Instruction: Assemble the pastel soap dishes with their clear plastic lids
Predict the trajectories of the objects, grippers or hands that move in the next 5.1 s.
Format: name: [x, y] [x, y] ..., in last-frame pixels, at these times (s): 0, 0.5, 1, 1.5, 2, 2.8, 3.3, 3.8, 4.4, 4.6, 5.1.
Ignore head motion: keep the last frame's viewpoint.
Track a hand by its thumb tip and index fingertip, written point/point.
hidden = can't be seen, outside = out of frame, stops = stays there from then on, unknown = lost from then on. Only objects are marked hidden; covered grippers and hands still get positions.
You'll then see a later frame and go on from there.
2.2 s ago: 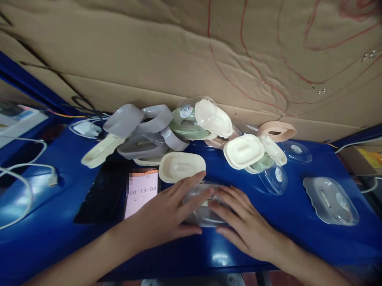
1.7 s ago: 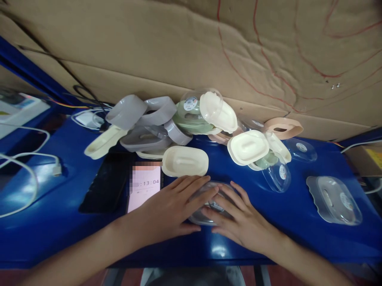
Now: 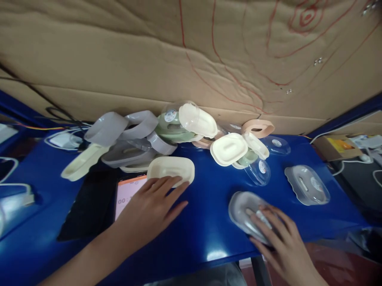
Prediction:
gray soap dish with clear lid: [251, 216] [294, 186] [297, 191] stops
cream soap dish base: [171, 171] [185, 186] [185, 183] [183, 182] [176, 179] [176, 179] [176, 179] [176, 179] hidden hidden hidden
cream soap dish base: [229, 149] [229, 149] [228, 153] [215, 193] [215, 211] [240, 181] stops
gray slotted soap tray: [106, 129] [106, 129] [106, 129] [106, 129] [105, 129] [188, 187] [195, 181] [190, 172] [192, 179] stops
left hand: [183, 200]/[188, 185] [185, 204]/[196, 195] [184, 200]/[188, 195] [183, 196]/[187, 195] [115, 143]/[100, 123] [198, 215]/[202, 202] [173, 189]/[181, 181] [172, 182]/[178, 176] [176, 192]/[181, 190] stops
right hand: [258, 233]/[251, 216] [278, 190]/[288, 172] [230, 171]/[222, 163] [211, 215]/[203, 206] [207, 239]/[211, 233] [204, 215]/[198, 199] [216, 199]/[207, 191] [213, 189]/[203, 183] [211, 195]/[196, 189] [229, 186]/[219, 174] [258, 179]/[263, 152]

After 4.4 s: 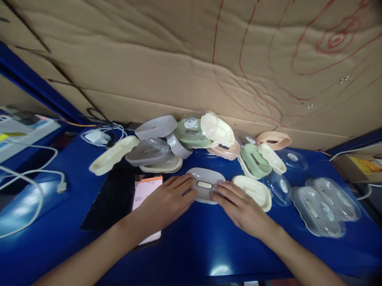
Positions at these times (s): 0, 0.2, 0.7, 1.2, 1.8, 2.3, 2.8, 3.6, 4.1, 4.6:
gray slotted soap tray: [205, 185] [205, 187] [206, 186] [214, 209] [211, 209] [210, 211] [211, 211] [253, 187] [291, 170] [314, 160]
clear plastic lid with sticker: [279, 189] [279, 189] [280, 186] [227, 207] [213, 206] [212, 209] [211, 208] [254, 185] [293, 168] [315, 158]
left hand: [189, 196]/[194, 196] [189, 198]/[195, 198] [191, 197]/[195, 197] [195, 223]/[203, 206] [196, 223]/[209, 183] [197, 226]/[211, 186] [197, 223]/[211, 186] [197, 212]/[206, 184] [197, 218]/[213, 215] [196, 219]/[210, 216]
right hand: [224, 204]/[209, 196] [244, 197]/[234, 184] [272, 194]/[279, 165] [229, 229]/[233, 187] [209, 231]/[206, 201] [211, 228]/[206, 201] [211, 227]/[204, 202] [249, 207]/[259, 176] unknown

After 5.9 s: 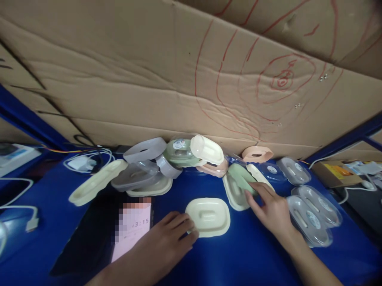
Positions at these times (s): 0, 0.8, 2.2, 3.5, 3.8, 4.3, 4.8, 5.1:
green slotted soap tray: [243, 180] [208, 214] [206, 217] [205, 215] [204, 215] [204, 214] [212, 249] [212, 247]
clear plastic lid with sticker: [235, 160] [235, 160] [237, 167] [206, 212] [206, 212] [205, 211] [214, 247] [214, 246]
cream soap dish base: [236, 195] [236, 195] [236, 195] [236, 195] [236, 195] [236, 195] [218, 199] [204, 186]
cream soap dish base: [260, 176] [260, 176] [260, 176] [260, 176] [260, 176] [260, 176] [260, 176] [251, 181]
left hand: [190, 241]/[198, 238] [190, 233]/[201, 226] [190, 236]/[200, 234] [191, 232]/[200, 211] [190, 233]/[196, 214] [191, 235]/[196, 215] [187, 260]/[205, 245] [185, 257]/[203, 246]
right hand: [248, 191]/[248, 185] [221, 238]/[215, 221] [235, 181]/[240, 165] [217, 238]/[207, 214] [216, 237]/[205, 219] [217, 239]/[206, 217] [234, 210]/[225, 201] [252, 191]/[250, 183]

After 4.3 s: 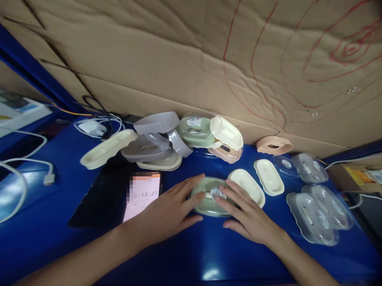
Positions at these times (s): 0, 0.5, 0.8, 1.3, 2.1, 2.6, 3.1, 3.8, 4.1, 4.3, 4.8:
green slotted soap tray: [213, 197] [218, 229] [217, 228] [218, 229] [220, 229] [204, 219] [192, 195] stops
clear plastic lid with sticker: [214, 195] [221, 228] [220, 227] [221, 228] [222, 229] [206, 218] [193, 193] stops
cream soap dish base: [247, 187] [229, 185] [215, 169] stops
clear plastic lid with sticker: [286, 166] [286, 166] [286, 166] [285, 167] [258, 157] [258, 157] [258, 157] [259, 156] [257, 175] [263, 187] [240, 214]
peach slotted soap tray: [274, 145] [274, 145] [274, 145] [274, 145] [276, 147] [268, 157] [250, 175] [242, 212] [242, 212] [242, 212] [233, 214]
left hand: [198, 214]/[205, 197] [193, 235]/[211, 225] [191, 232]/[209, 226] [190, 231]/[211, 225] [196, 241]/[213, 227] [178, 227]/[198, 215] [173, 203]/[187, 190] [206, 262]/[233, 253] [204, 251]/[229, 250] [203, 235]/[221, 229] [203, 232]/[218, 224]
right hand: [224, 222]/[215, 200] [243, 198]/[235, 188] [262, 182]/[261, 174] [267, 170]/[278, 163] [272, 157]/[278, 143] [266, 167]/[270, 164] [244, 184]/[246, 171] [254, 172]/[256, 156] [249, 183]/[254, 163] [257, 202]/[255, 176] [238, 237]/[224, 200]

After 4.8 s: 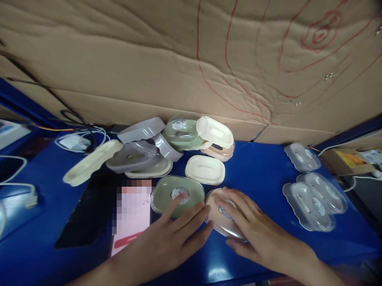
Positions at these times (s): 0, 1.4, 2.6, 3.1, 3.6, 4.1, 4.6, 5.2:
cream soap dish base: [205, 170] [205, 170] [216, 223] [214, 226] [214, 224] hidden hidden hidden
clear plastic lid with sticker: [230, 213] [247, 187] [266, 159] stops
peach slotted soap tray: [226, 213] [245, 188] [265, 162] stops
gray slotted soap tray: [168, 149] [168, 149] [168, 149] [166, 144] [194, 156] [217, 223] [215, 221] [211, 223]
clear plastic lid with sticker: [180, 126] [180, 126] [180, 126] [180, 126] [180, 126] [180, 126] [180, 126] [216, 191]
left hand: [197, 235]/[212, 225] [195, 238]/[208, 234] [202, 244]/[199, 241] [198, 245]/[195, 245] [196, 241]/[199, 238] [200, 242]/[208, 237] [201, 243]/[205, 232] [197, 248]/[208, 247]
right hand: [233, 235]/[216, 201] [260, 201]/[242, 179] [194, 187]/[188, 180] [165, 152]/[174, 147] [205, 175]/[211, 165] [243, 243]/[233, 240] [224, 192]/[216, 173] [228, 208]/[227, 184]

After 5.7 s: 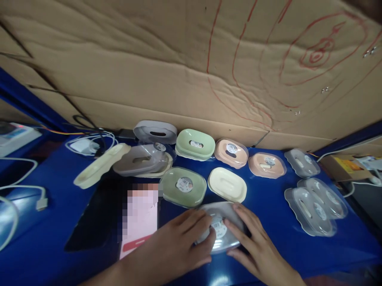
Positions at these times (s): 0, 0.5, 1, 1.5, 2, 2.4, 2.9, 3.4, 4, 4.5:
clear plastic lid with sticker: [268, 164] [268, 164] [262, 169] [270, 161] [276, 160] stops
peach slotted soap tray: [267, 166] [267, 166] [261, 171] [269, 163] [275, 162] stops
gray slotted soap tray: [219, 228] [218, 225] [220, 227] [224, 227] [245, 219] [270, 187] [275, 189] stops
clear plastic lid with sticker: [218, 227] [217, 225] [220, 226] [224, 225] [247, 217] [272, 184] [276, 186] stops
cream soap dish base: [227, 184] [227, 184] [227, 184] [227, 184] [227, 184] [227, 184] [233, 213] [224, 229] [222, 229] [220, 227]
clear plastic lid with sticker: [232, 150] [232, 150] [232, 150] [232, 150] [232, 150] [232, 150] [232, 150] [231, 147] [252, 152] [260, 154]
left hand: [211, 252]/[214, 232] [212, 248]/[214, 230] [211, 250]/[214, 231] [211, 249]/[219, 231] [209, 245]/[228, 234] [211, 247]/[216, 235] [211, 245]/[224, 229] [209, 250]/[216, 243] [207, 250]/[215, 242] [203, 249]/[214, 242]
right hand: [232, 246]/[224, 221] [236, 244]/[227, 218] [255, 178]/[262, 159] [273, 171]/[273, 157] [254, 239]/[238, 223] [280, 192]/[264, 176] [238, 231]/[235, 238] [236, 162]/[236, 144] [250, 157]/[246, 153] [237, 163]/[232, 159]

